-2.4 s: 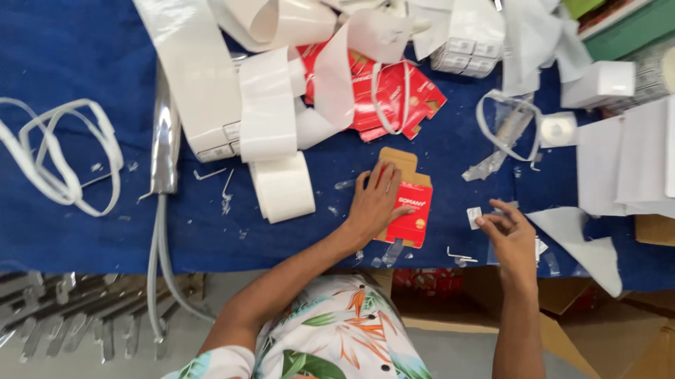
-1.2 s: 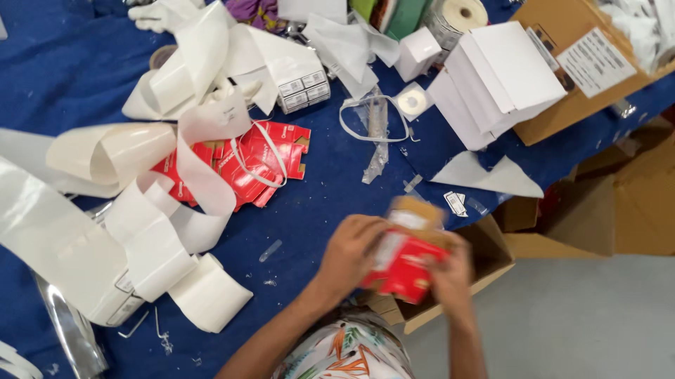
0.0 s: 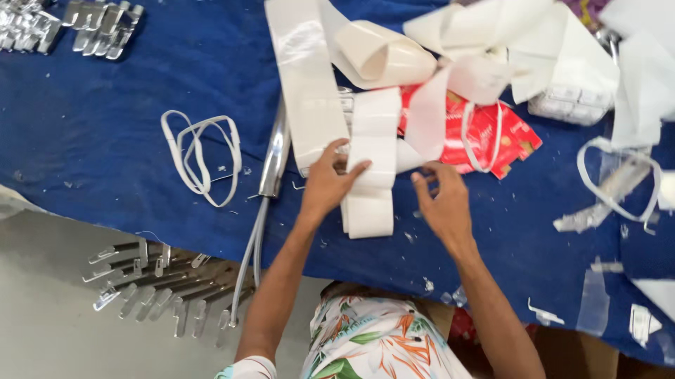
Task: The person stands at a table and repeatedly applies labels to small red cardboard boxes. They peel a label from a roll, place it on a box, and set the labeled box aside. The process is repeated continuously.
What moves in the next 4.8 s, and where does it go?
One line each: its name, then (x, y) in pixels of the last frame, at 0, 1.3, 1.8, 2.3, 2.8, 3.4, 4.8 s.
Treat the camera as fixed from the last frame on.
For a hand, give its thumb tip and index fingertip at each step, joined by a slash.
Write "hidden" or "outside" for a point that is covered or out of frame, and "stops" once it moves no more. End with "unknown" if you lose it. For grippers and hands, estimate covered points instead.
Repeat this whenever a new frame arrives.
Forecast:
flat red cardboard box: hidden (443, 95) (430, 124) (478, 160) (601, 214) (453, 154) (520, 213)
stack of flat red boxes: hidden (400, 93) (396, 97) (444, 114) (454, 208) (438, 209) (433, 182)
wide QR label roll: (322, 153) (278, 120) stops
left hand: (364, 164)/(346, 142) (372, 85)/(367, 60) (385, 125)/(391, 95) (412, 132)/(415, 119) (473, 138)/(467, 119) (442, 178)/(431, 141) (422, 180)/(417, 151)
right hand: (417, 178)/(427, 167) (420, 97)/(463, 76) (426, 99)/(434, 92) (517, 140)/(514, 135) (578, 225)/(603, 218) (464, 170)/(479, 170) (528, 230)/(541, 224)

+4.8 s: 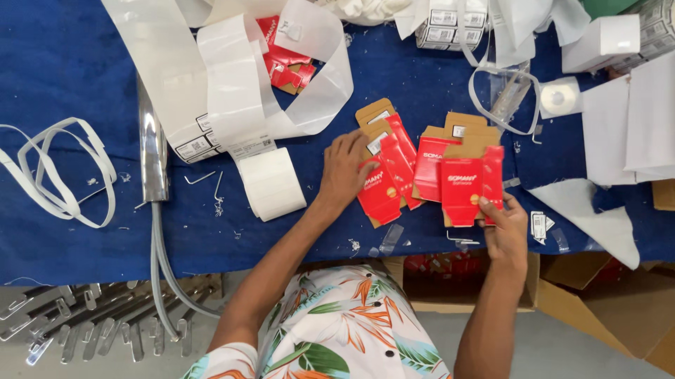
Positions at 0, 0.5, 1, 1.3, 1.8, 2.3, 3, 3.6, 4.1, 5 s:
flat red cardboard box: (470, 181) (464, 176) (440, 173) (444, 178) stops
narrow white label roll: (272, 184) (272, 184) (272, 184) (272, 184) (262, 207) (273, 188) (266, 210) (275, 193) stops
long white label: hidden hidden hidden hidden hidden hidden (286, 142) (471, 193) (458, 196) (458, 196)
left hand: (374, 167)/(364, 138) (381, 203)/(361, 145) (362, 160)/(356, 132) (233, 140)/(209, 123) (231, 131)/(243, 142) (231, 122)/(235, 125) (219, 104)/(222, 109) (448, 199)/(452, 170) (443, 193)/(442, 161) (234, 143)/(215, 135)
right hand: (480, 198)/(490, 189) (481, 193)/(487, 189) (461, 192)/(476, 199) (421, 176)/(426, 172) (246, 158)/(238, 143) (251, 151)/(246, 140) (273, 152)/(280, 139) (462, 181)/(475, 182) (441, 211)/(466, 191) (324, 171)/(328, 157)

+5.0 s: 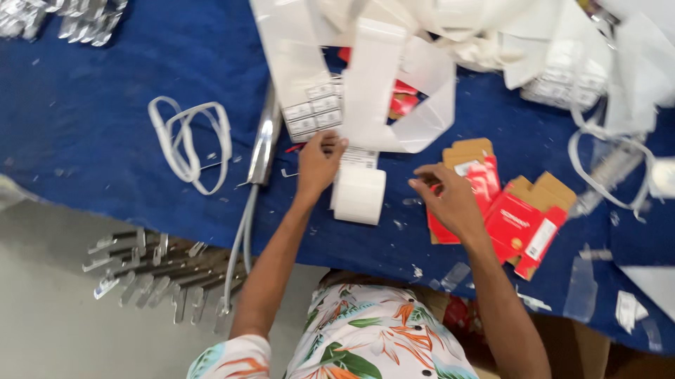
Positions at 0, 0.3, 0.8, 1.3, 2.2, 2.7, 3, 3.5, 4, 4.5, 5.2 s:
flat red cardboard box: (526, 223) (526, 223) (526, 223) (526, 223) (526, 223) (526, 223) (526, 223) (526, 230) outside hidden hidden
wide QR label roll: (314, 112) (319, 109) (322, 129) (320, 111) stops
long white label: (541, 239) (541, 239) (541, 239) (541, 239) (541, 239) (541, 239) (541, 239) (535, 250) outside hidden hidden
small square label: hidden hidden hidden hidden (589, 229) (541, 209) (524, 208) (529, 215) outside hidden hidden
left hand: (345, 140)/(331, 130) (304, 94)/(275, 83) (308, 109)/(315, 89) (311, 89)/(312, 82) (545, 254)/(558, 232) (532, 245)/(538, 233) (531, 244)/(540, 233) (530, 234)/(545, 229) (542, 287)/(552, 274) (317, 141)/(301, 125) (344, 142)/(342, 140)
right hand: (415, 184)/(421, 174) (341, 147)/(346, 137) (325, 117)/(321, 101) (338, 123)/(336, 114) (596, 228)/(606, 221) (537, 206)/(547, 197) (520, 208)/(547, 185) (551, 232)/(570, 219) outside (529, 245)/(537, 241) (348, 156)/(348, 143)

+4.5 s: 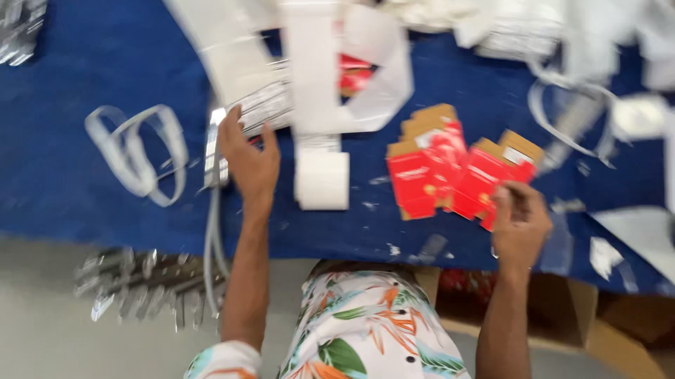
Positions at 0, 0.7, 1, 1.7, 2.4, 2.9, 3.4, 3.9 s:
flat red cardboard box: (494, 179) (494, 179) (494, 179) (494, 179) (494, 179) (484, 186) (607, 338) hidden
narrow white label roll: (322, 180) (325, 181) (328, 184) (324, 222) (332, 222) (332, 222) (332, 222) (342, 220)
long white label: hidden hidden hidden (513, 185) (495, 195) (496, 197) (607, 360) hidden
left hand: (264, 124)/(241, 110) (299, 121)/(298, 119) (300, 121)/(304, 128) (375, 119)/(362, 96) (455, 211)/(486, 168) (454, 215)/(489, 168) (399, 178)/(397, 133) (335, 197)/(329, 185)
right hand: (501, 190)/(507, 184) (304, 135)/(301, 121) (301, 136)/(299, 127) (528, 175)/(554, 166) (501, 178)/(525, 187) (469, 216)/(505, 204) (602, 358)/(609, 359) (458, 206)/(460, 202)

